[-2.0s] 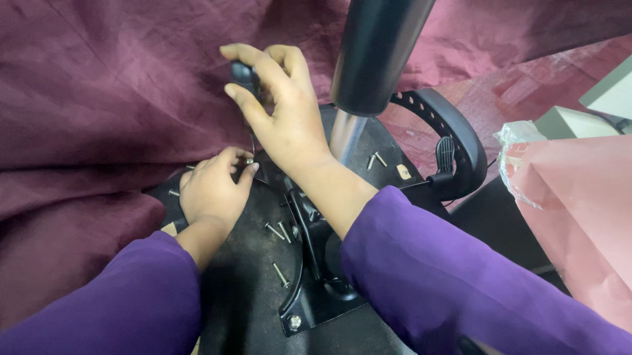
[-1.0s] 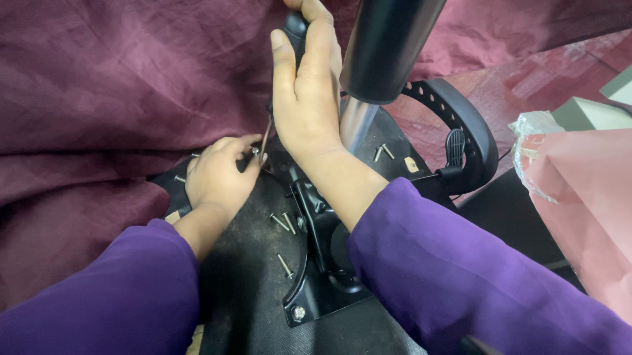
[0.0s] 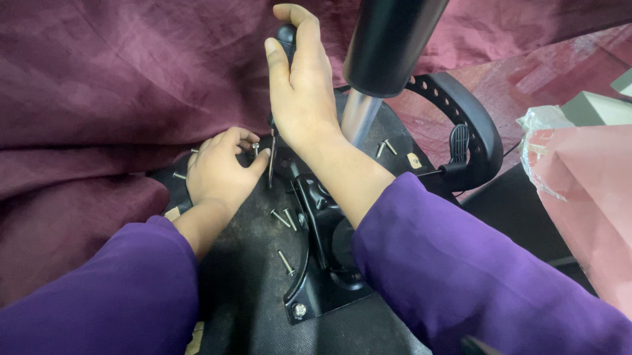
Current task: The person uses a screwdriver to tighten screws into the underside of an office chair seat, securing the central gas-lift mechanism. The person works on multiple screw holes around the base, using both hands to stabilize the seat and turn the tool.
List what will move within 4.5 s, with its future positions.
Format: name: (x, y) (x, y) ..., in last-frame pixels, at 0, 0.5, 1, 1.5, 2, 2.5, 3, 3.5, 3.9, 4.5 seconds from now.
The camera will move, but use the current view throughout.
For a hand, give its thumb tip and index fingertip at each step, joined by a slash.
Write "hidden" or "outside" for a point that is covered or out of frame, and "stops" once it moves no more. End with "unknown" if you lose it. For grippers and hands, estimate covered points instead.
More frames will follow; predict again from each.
black-handled flathead screwdriver: (276, 99) (276, 98) (274, 97) (275, 98) (275, 96) (276, 96) (275, 96) (275, 96) (274, 98) (268, 161)
left hand: (264, 153)/(253, 145) (261, 150)/(253, 125) (265, 151)/(247, 127) (259, 146)/(247, 133) (258, 146)/(253, 131) (259, 146)/(256, 131) (260, 146)/(255, 130) (265, 148)/(249, 130) (261, 146)/(248, 126) (252, 145)/(245, 127)
right hand: (272, 45)/(282, 8) (272, 43)/(282, 8) (273, 42)/(281, 8) (273, 40)/(282, 10) (274, 39)/(284, 11) (275, 39)/(283, 9) (275, 39)/(284, 10) (273, 38)/(290, 9) (271, 40)/(291, 12) (245, 79)/(239, 53)

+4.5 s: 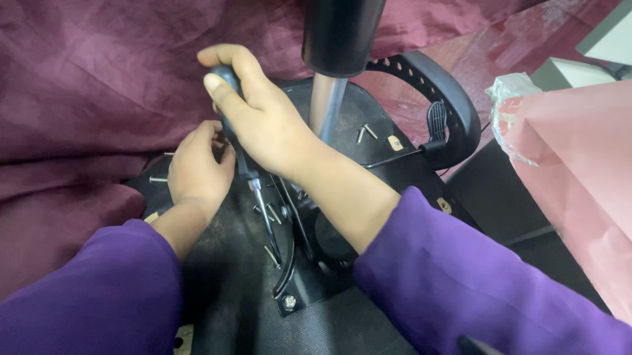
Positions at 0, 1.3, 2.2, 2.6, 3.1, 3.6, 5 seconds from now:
black-handled flathead screwdriver: (246, 163) (278, 189) stops
left hand: (232, 149)/(222, 132) (238, 151)/(230, 137) (240, 149)/(230, 131) (243, 154)/(234, 136) stops
right hand: (211, 82)/(203, 56) (223, 131)/(216, 145) (220, 133)/(218, 147) (221, 132)/(219, 149) stops

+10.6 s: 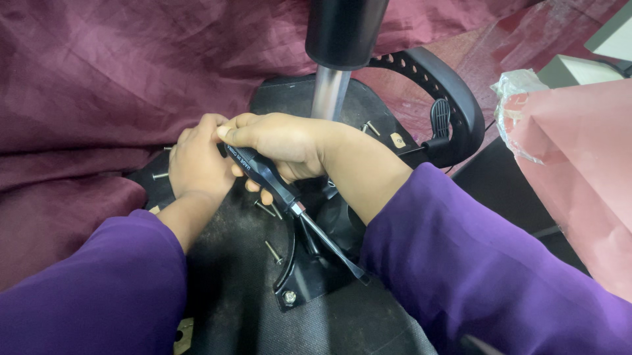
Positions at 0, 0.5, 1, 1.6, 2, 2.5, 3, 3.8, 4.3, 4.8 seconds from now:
black-handled flathead screwdriver: (278, 189) (279, 189) (281, 189) (281, 176) (292, 174) (295, 165) (306, 177) stops
left hand: (241, 147)/(228, 129) (241, 146)/(227, 128) (247, 149)/(229, 128) (250, 139)/(237, 140) (247, 134)/(227, 115) (245, 142)/(234, 122) (242, 142)/(230, 128) (245, 144)/(232, 127) (246, 142)/(232, 126) (246, 143)/(235, 132)
right hand: (219, 129)/(217, 143) (221, 130)/(218, 144) (221, 130)/(218, 143) (221, 69)/(186, 120) (235, 56)/(226, 122) (272, 24)/(267, 96) (270, 64)/(265, 115) (264, 68)/(261, 118) (262, 71)/(258, 118) (262, 70)/(254, 116)

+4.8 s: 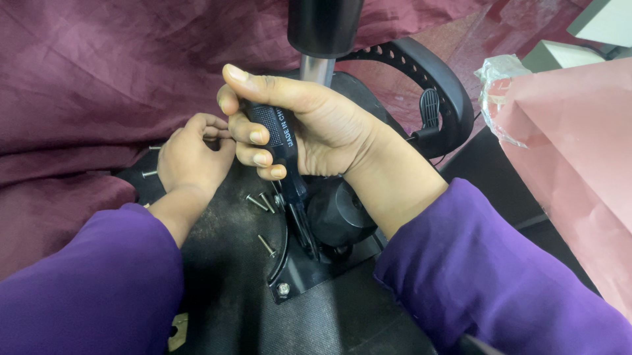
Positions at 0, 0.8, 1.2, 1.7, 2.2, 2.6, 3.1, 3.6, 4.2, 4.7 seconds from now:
left hand: (233, 141)/(223, 131) (236, 141)/(218, 128) (231, 139)/(221, 131) (236, 145)/(223, 130) (236, 140)/(231, 128) (237, 141)/(237, 127) (242, 141)/(236, 131) (242, 134)/(235, 129) (234, 130)/(231, 133) (235, 135)/(238, 128)
right hand: (240, 66)/(234, 113) (238, 69)/(236, 117) (239, 67)/(234, 112) (242, 74)/(237, 116) (240, 77)/(236, 117) (237, 81)/(231, 120) (228, 103)/(237, 127) (226, 106)/(228, 125) (218, 140)/(217, 115) (220, 134)/(223, 110)

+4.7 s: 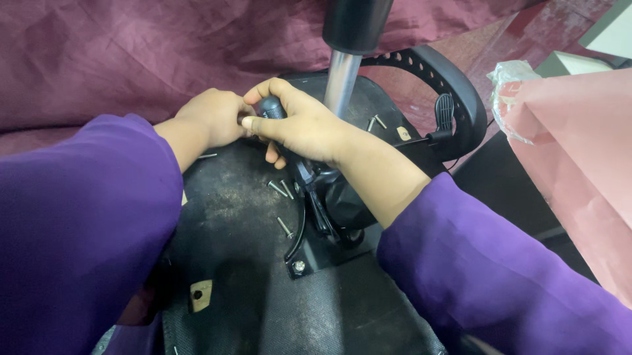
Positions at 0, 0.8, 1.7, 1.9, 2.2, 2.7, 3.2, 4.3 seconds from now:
left hand: (251, 130)/(254, 124) (241, 124)/(244, 128) (244, 119)/(240, 124) (247, 125)/(246, 129) (250, 130)/(242, 126) (248, 127)/(241, 134) (260, 133)/(247, 129) (248, 118)/(245, 122)

